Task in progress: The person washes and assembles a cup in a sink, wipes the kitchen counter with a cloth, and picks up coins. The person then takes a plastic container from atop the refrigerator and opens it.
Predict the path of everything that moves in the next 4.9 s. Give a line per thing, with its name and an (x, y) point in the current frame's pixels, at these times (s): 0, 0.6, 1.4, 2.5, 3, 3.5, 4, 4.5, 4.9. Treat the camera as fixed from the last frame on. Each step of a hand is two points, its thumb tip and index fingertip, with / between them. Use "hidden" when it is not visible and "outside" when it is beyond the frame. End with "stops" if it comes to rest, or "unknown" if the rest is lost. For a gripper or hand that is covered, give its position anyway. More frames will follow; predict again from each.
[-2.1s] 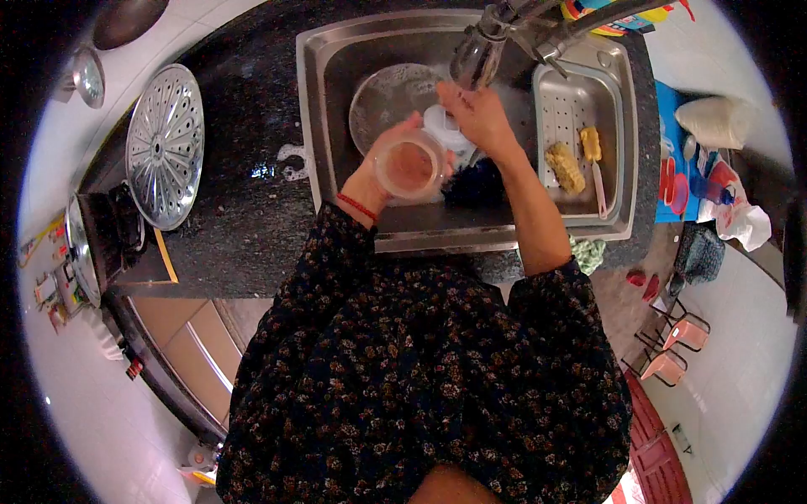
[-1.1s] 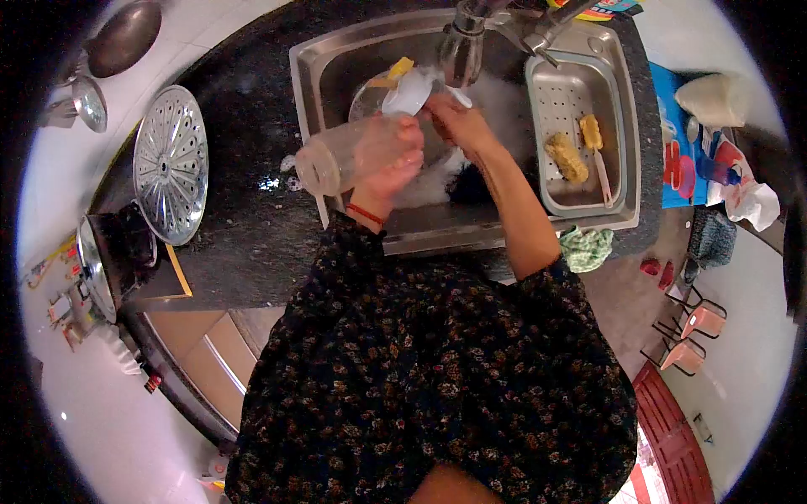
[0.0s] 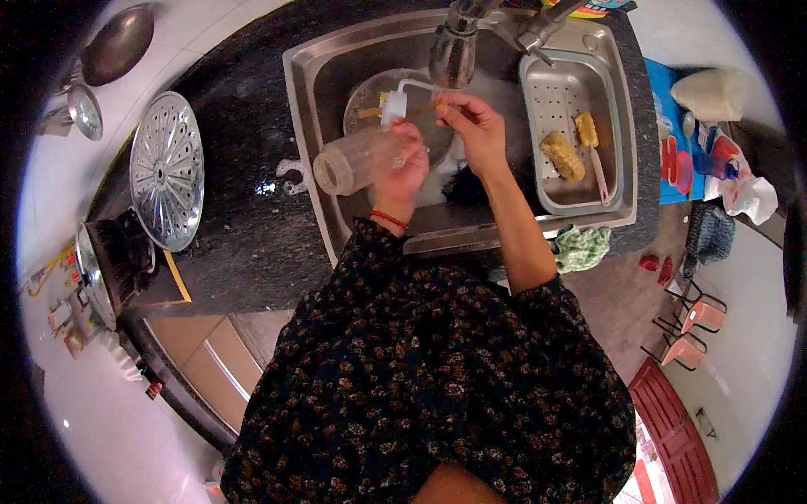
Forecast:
clear plastic cup body: (363, 159) (374, 161) (371, 161) (385, 159) (401, 167) (427, 145) (433, 112) (461, 107) (469, 117)
white two-handled cup lid with yellow flip cap and straw: (395, 108) (405, 111) (401, 110) (414, 111) (419, 114) (453, 115) (511, 133) (543, 142) (560, 143)
left hand: (374, 135)/(392, 118) (384, 138)/(405, 122) (387, 137)/(401, 124) (394, 137)/(416, 126) (393, 132)/(423, 127) (418, 113)/(449, 121) (405, 94)/(436, 99) (435, 95)/(437, 86) (475, 104)/(455, 76)
right hand: (443, 107)/(441, 97) (441, 106)/(442, 97) (432, 99)/(433, 97) (439, 92)/(431, 101) (445, 98)/(445, 99) (449, 117)/(458, 101) (519, 128)/(536, 115) (568, 133)/(552, 126) (582, 139)/(563, 128)

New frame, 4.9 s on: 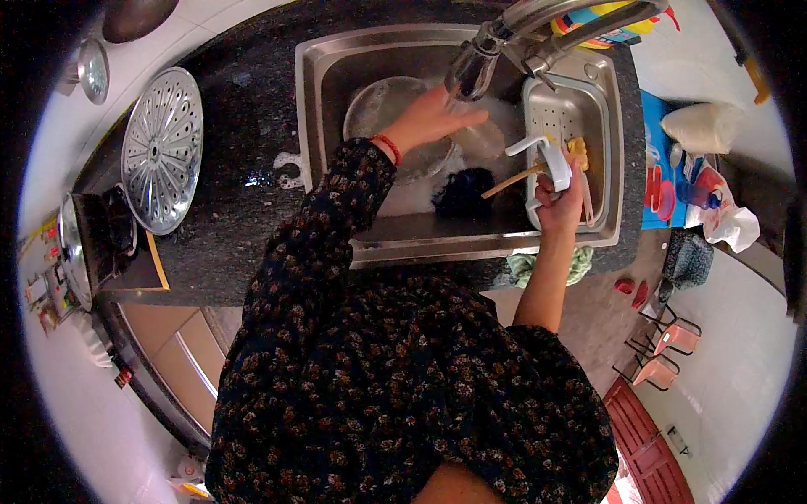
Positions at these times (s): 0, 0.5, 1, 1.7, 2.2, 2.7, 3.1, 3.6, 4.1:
clear plastic cup body: (474, 131) (447, 122) (444, 121) (353, 121) (350, 136) (353, 140) stops
white two-handled cup lid with yellow flip cap and straw: (556, 164) (563, 168) (557, 164) (455, 124) (442, 124) (445, 123) (445, 122) (453, 124) (524, 103)
left hand: (483, 120)/(465, 91) (472, 133)/(458, 84) (450, 129)/(433, 87) (337, 114)/(319, 108) (327, 132)/(313, 124) (332, 133)/(318, 126) stops
right hand: (578, 162)/(560, 151) (582, 167)/(563, 153) (578, 163)/(558, 150) (470, 120)/(474, 107) (452, 119)/(458, 106) (458, 118)/(462, 106) (456, 116)/(462, 104) (464, 117)/(470, 105) (538, 92)/(529, 78)

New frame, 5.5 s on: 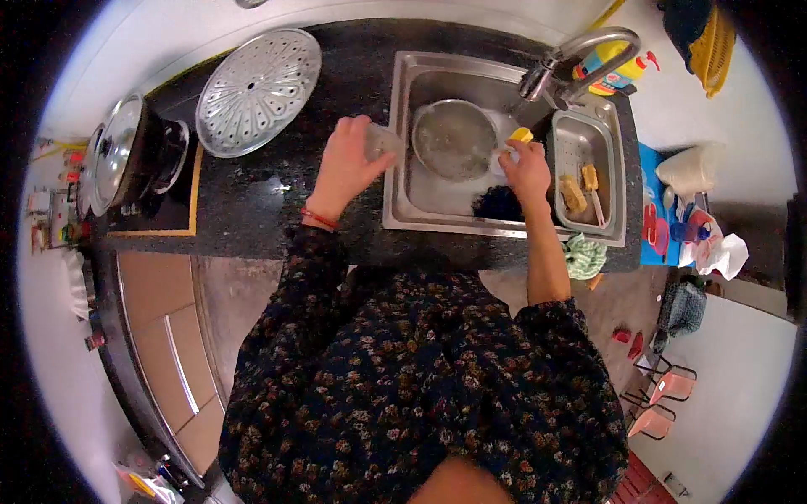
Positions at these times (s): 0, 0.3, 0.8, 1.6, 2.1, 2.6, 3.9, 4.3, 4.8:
clear plastic cup body: (381, 144) (342, 147) (330, 200) (273, 289) (236, 335) (238, 333) (245, 339) (250, 326) (256, 312)
white two-handled cup lid with yellow flip cap and straw: (507, 159) (538, 119) (403, 110) (280, 244) (226, 297) (236, 280) (252, 267) (246, 261) (246, 276)
left hand: (388, 153)/(366, 123) (304, 147)/(311, 132) (275, 222)/(310, 206) (248, 325)/(257, 290) (244, 366)/(221, 329) (231, 367)/(219, 324) (260, 358)/(226, 340) (277, 334)/(229, 338) (252, 340)/(257, 299)
right hand: (509, 155)/(520, 140) (554, 121)/(541, 111) (432, 100)/(432, 75) (287, 220)/(256, 219) (230, 314)/(215, 275) (236, 295)/(228, 256) (247, 275)/(240, 253) (246, 273)/(235, 244) (255, 291)/(238, 259)

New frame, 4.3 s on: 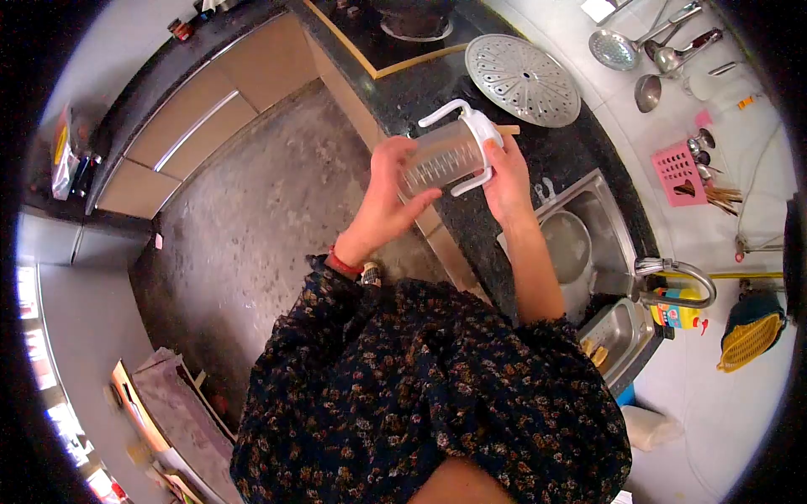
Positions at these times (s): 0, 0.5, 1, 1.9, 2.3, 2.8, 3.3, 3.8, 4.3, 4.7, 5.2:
clear plastic cup body: (439, 160) (440, 162) (454, 165) (447, 169) (429, 125) (325, 93) (299, 134) (287, 147) (276, 164) (267, 175) (274, 173)
white two-handled cup lid with yellow flip cap and straw: (483, 137) (487, 142) (499, 151) (470, 131) (483, 129) (381, 75) (360, 106) (316, 109) (274, 123) (261, 134) (269, 126)
left hand: (437, 191)/(413, 142) (426, 167)/(436, 159) (448, 172)/(434, 148) (417, 144)/(466, 158) (433, 147)/(402, 93) (333, 122)/(296, 73) (297, 159)/(263, 118) (257, 162)/(273, 133) (240, 168)/(279, 132) (233, 183)/(266, 156) (240, 170)/(285, 149)
right hand: (486, 141)/(482, 121) (484, 155)/(492, 131) (493, 168)/(507, 139) (588, 196)/(572, 181) (568, 170)/(561, 154) (514, 157)/(514, 137) (402, 115)/(391, 81) (333, 137)/(368, 56) (277, 153)/(281, 70) (262, 168)/(246, 114) (275, 207)/(267, 81)

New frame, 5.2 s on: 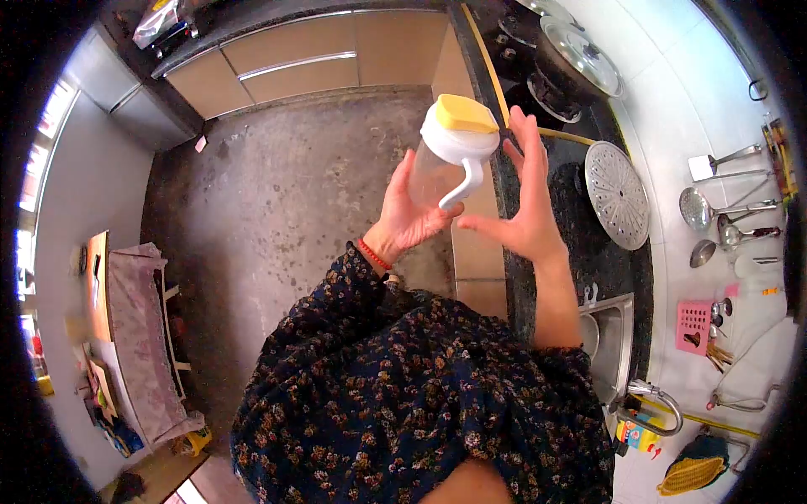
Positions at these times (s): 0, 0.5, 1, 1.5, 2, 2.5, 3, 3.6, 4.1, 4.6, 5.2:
clear plastic cup body: (439, 174) (448, 163) (457, 167) (419, 194) (433, 188) (437, 191) (381, 150) (283, 127) (240, 135) (225, 143) (242, 152)
white two-handled cup lid with yellow flip cap and straw: (460, 131) (464, 115) (487, 127) (440, 144) (416, 141) (424, 141) (365, 96) (269, 82) (223, 104) (188, 132) (245, 112)
left hand: (407, 149)/(460, 159) (420, 151)/(460, 163) (441, 189)/(452, 164) (415, 188)/(425, 147) (383, 203)/(375, 217) (382, 217)/(357, 181) (314, 126)/(336, 133) (236, 109)/(248, 113) (195, 121)/(201, 142) (179, 142)/(191, 130) (216, 118)/(228, 134)
right hand: (464, 216)/(531, 115) (478, 169)/(507, 120) (512, 144)/(511, 127) (484, 142)/(463, 131) (468, 125)/(453, 108) (459, 127)/(444, 116) (407, 80)/(384, 83) (302, 69)/(297, 66) (235, 94)/(236, 83) (306, 80)/(305, 73) (318, 113)/(345, 63)

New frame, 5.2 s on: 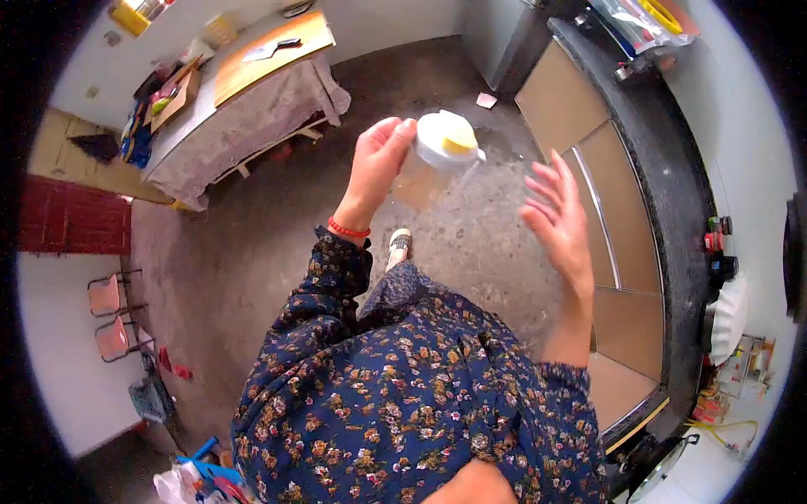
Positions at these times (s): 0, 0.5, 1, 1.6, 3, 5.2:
clear plastic cup body: (425, 179) (467, 154) (466, 189) (444, 173) (352, 169) (258, 244)
white two-handled cup lid with yellow flip cap and straw: (446, 140) (533, 153) (517, 213) (502, 182) (539, 200) (565, 210)
left hand: (413, 123)/(416, 146) (445, 159)/(429, 114) (432, 147)/(456, 151) (413, 139)/(429, 146) (314, 150)/(316, 148) (251, 210)/(241, 196)
right hand: (523, 214)/(556, 161) (528, 144)/(521, 128) (506, 236)/(521, 179) (489, 210)/(506, 157) (516, 207)/(542, 169) (552, 213)/(567, 190)

